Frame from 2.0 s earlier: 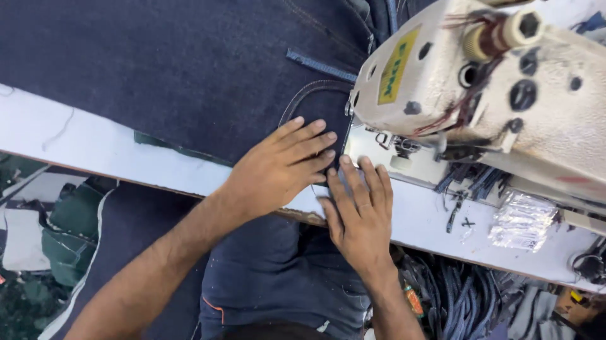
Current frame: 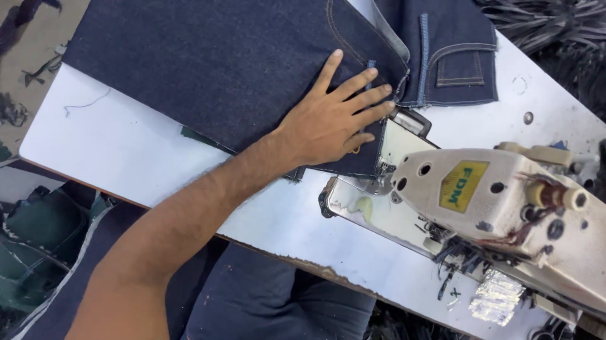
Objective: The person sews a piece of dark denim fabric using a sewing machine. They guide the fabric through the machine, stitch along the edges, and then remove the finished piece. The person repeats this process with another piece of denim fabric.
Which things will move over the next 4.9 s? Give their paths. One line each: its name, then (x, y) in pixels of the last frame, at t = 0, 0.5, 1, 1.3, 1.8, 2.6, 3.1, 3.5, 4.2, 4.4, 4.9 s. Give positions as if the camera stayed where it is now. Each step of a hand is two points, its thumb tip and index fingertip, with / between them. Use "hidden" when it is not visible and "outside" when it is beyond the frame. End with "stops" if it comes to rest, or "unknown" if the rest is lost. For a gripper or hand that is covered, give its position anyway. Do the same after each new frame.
dark denim panel with gold logo: (223, 71) (196, 49) (187, 136) (196, 149) (235, 113) (240, 120) (257, 128) (253, 120) (248, 126) (250, 128) (254, 127)
denim belt loop strip: (370, 76) (320, 44) (301, 119) (309, 131) (331, 134) (363, 139) (380, 162) (385, 158) (380, 160) (382, 161) (385, 162)
left hand: (371, 140)/(390, 107) (330, 100)/(343, 60) (322, 180)/(322, 139) (329, 189)/(331, 154) (352, 159)/(366, 131) (343, 186)/(364, 168) (359, 205)/(377, 187) (358, 200)/(376, 184) (362, 201)/(372, 185) (372, 187)/(384, 174) (376, 187)/(381, 182)

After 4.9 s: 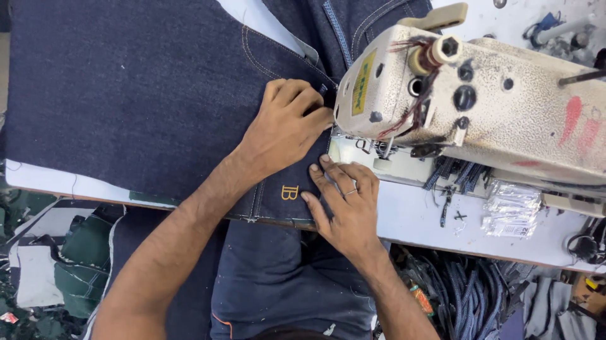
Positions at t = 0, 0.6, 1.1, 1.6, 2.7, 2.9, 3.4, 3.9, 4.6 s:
denim belt loop strip: (324, 93) (329, 105) (330, 108) (327, 107) hidden hidden hidden hidden hidden
left hand: (325, 123)/(328, 116) (322, 140)/(326, 133) (320, 142)/(324, 129) (315, 139)/(337, 126) (315, 135)/(324, 111) (316, 136)/(325, 116) (316, 136)/(333, 126) stops
right hand: (306, 196)/(313, 168) (340, 141)/(351, 130) (341, 133)/(346, 126) (342, 156)/(349, 145) (332, 151)/(331, 141) (355, 147)/(361, 138) (349, 152)/(347, 140) (368, 123)/(369, 104) (395, 122)/(397, 100)

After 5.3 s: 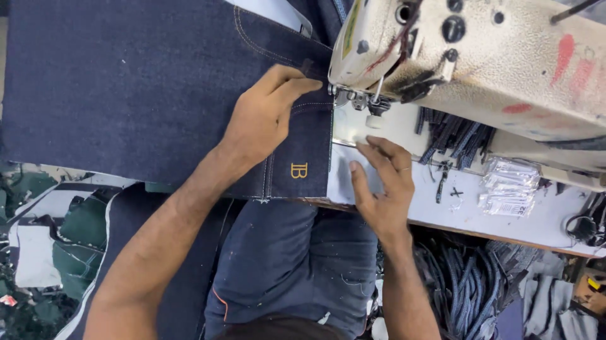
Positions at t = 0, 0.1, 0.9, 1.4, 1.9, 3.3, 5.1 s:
dark denim panel with gold logo: (161, 90) (164, 93) (167, 89) (166, 85) (165, 90) (164, 75) (168, 81)
left hand: (295, 99)/(316, 84) (293, 99)/(316, 78) (321, 106)/(326, 97) (321, 108)/(327, 97) (318, 110)/(325, 100) (321, 118)/(328, 91) (323, 126)/(331, 99)
right hand: (356, 163)/(364, 142) (347, 151)/(354, 128) (326, 138)/(340, 112) (326, 139)/(339, 113) (326, 141)/(340, 113) (324, 136)/(342, 107) outside

